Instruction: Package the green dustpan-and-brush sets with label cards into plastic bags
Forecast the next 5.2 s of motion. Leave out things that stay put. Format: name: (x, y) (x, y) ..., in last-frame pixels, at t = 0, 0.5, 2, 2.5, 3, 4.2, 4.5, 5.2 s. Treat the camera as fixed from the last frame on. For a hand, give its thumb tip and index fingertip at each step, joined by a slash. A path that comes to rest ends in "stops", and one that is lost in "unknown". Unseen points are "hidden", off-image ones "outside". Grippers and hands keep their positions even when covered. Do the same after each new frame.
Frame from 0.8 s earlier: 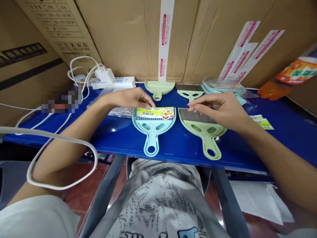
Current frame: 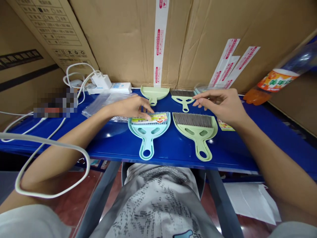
yellow-green label card: (226, 124) (226, 124) (249, 128) (269, 112) (197, 111) (196, 121) stops
left hand: (152, 120)/(154, 116) (153, 122)/(159, 120) (157, 110)/(159, 109) (156, 108)/(159, 107) (155, 106)/(158, 106) (155, 108)/(158, 107) (155, 108)/(158, 107) (148, 99)/(149, 101)
right hand: (195, 99)/(192, 101) (239, 105)/(242, 107) (225, 122)/(231, 120) (272, 96)/(261, 76) (205, 116)/(202, 105) (199, 125)/(191, 119) (199, 124)/(190, 120) (219, 115)/(225, 105)

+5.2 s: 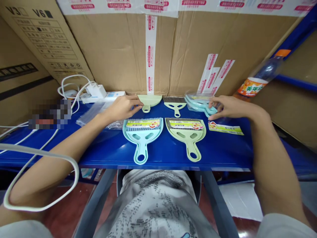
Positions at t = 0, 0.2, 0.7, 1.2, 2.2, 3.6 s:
left hand: (142, 107)/(143, 108) (142, 107)/(143, 108) (139, 105)/(140, 105) (139, 105)/(141, 106) (139, 105)/(140, 106) (111, 109)/(100, 107)
right hand: (206, 119)/(211, 109) (210, 119)/(213, 112) (208, 119)/(213, 116) (209, 117)/(212, 114) (202, 105)/(203, 105) (202, 96)/(202, 101)

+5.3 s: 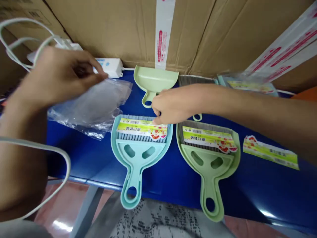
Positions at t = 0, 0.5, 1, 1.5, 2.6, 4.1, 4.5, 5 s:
yellow-green label card: (142, 128) (145, 131) (147, 106) (201, 90) (206, 114) (213, 147) (171, 161) (214, 125)
light blue dustpan-and-brush set: (139, 149) (141, 151) (144, 138) (167, 95) (176, 107) (171, 155) (132, 184) (174, 115)
clear plastic bag: (92, 106) (92, 106) (92, 106) (92, 106) (92, 106) (80, 197) (98, 197) (141, 106)
left hand: (105, 77)/(99, 76) (113, 76)/(111, 80) (116, 61)/(128, 77) (140, 102)/(153, 91) (120, 73)/(138, 78) (122, 163)/(129, 165) (143, 178)/(153, 148) (120, 79)/(135, 74)
right hand: (162, 123)/(166, 122) (159, 135)/(166, 124) (156, 119)/(173, 124) (194, 116)/(193, 84) (199, 124)/(204, 92) (210, 159)/(194, 116) (172, 173)/(162, 130) (202, 139)/(209, 92)

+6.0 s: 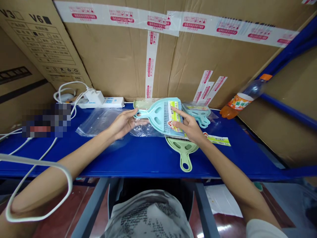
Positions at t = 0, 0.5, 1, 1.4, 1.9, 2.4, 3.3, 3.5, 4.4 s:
clear plastic bag: (153, 120) (154, 120) (154, 121) (155, 121) (156, 121) (162, 120) (168, 120) (168, 120) (171, 120)
left hand: (140, 109)/(144, 112) (141, 110)/(144, 113) (140, 110)/(147, 112) (140, 110)/(146, 111) (139, 110)/(144, 112) (139, 111)/(146, 114) (139, 110)/(145, 113) (139, 109)/(145, 112) (142, 115)/(148, 111)
right hand: (171, 122)/(170, 107) (168, 128)/(170, 105) (170, 125)/(171, 106) (177, 116)/(177, 102) (175, 120)/(175, 119) (181, 115)/(180, 115) (178, 116)/(182, 110) (178, 116)/(182, 109) (186, 109)/(189, 100)

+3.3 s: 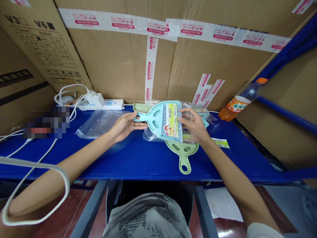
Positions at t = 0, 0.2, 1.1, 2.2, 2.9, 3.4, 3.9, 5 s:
yellow-green label card: (171, 120) (172, 120) (170, 120) (213, 100) (194, 107) stops
yellow-green label card: (188, 138) (188, 138) (188, 138) (188, 138) (188, 138) (188, 138) (188, 138) (180, 137)
light blue dustpan-and-brush set: (160, 120) (160, 120) (160, 119) (210, 105) (193, 111) (196, 113) stops
clear plastic bag: (167, 122) (168, 122) (170, 122) (212, 103) (194, 110) (197, 112) stops
left hand: (139, 112)/(145, 115) (139, 111)/(145, 114) (142, 117)/(147, 113) (143, 115)/(150, 116) (141, 112)/(149, 116) (142, 114)/(149, 118) (141, 118)/(143, 119) (143, 121)/(147, 121)
right hand: (177, 118)/(181, 113) (177, 118)/(180, 112) (185, 111)/(188, 103) (211, 95)/(209, 93) (202, 104)/(201, 102) (199, 113)/(202, 110) (205, 106)/(208, 102) (180, 135)/(178, 129)

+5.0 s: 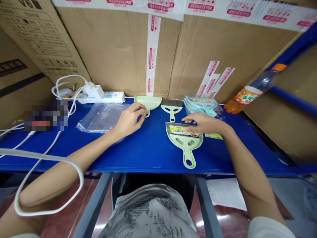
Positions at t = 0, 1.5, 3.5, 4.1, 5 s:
yellow-green label card: (185, 131) (178, 141) (186, 115) (186, 119) (169, 133)
green dustpan-and-brush set: (185, 139) (168, 140) (175, 113) (173, 118) (159, 134)
clear plastic bag: (102, 118) (102, 118) (109, 120) (134, 147) (133, 150)
left hand: (146, 114)/(149, 115) (150, 147)/(160, 130) (112, 107)/(104, 107) (147, 132)/(143, 133) (133, 113)/(126, 118)
right hand: (184, 129)/(182, 123) (179, 123)/(178, 124) (188, 106)/(182, 104) (184, 106)/(180, 107) (172, 115)/(164, 120)

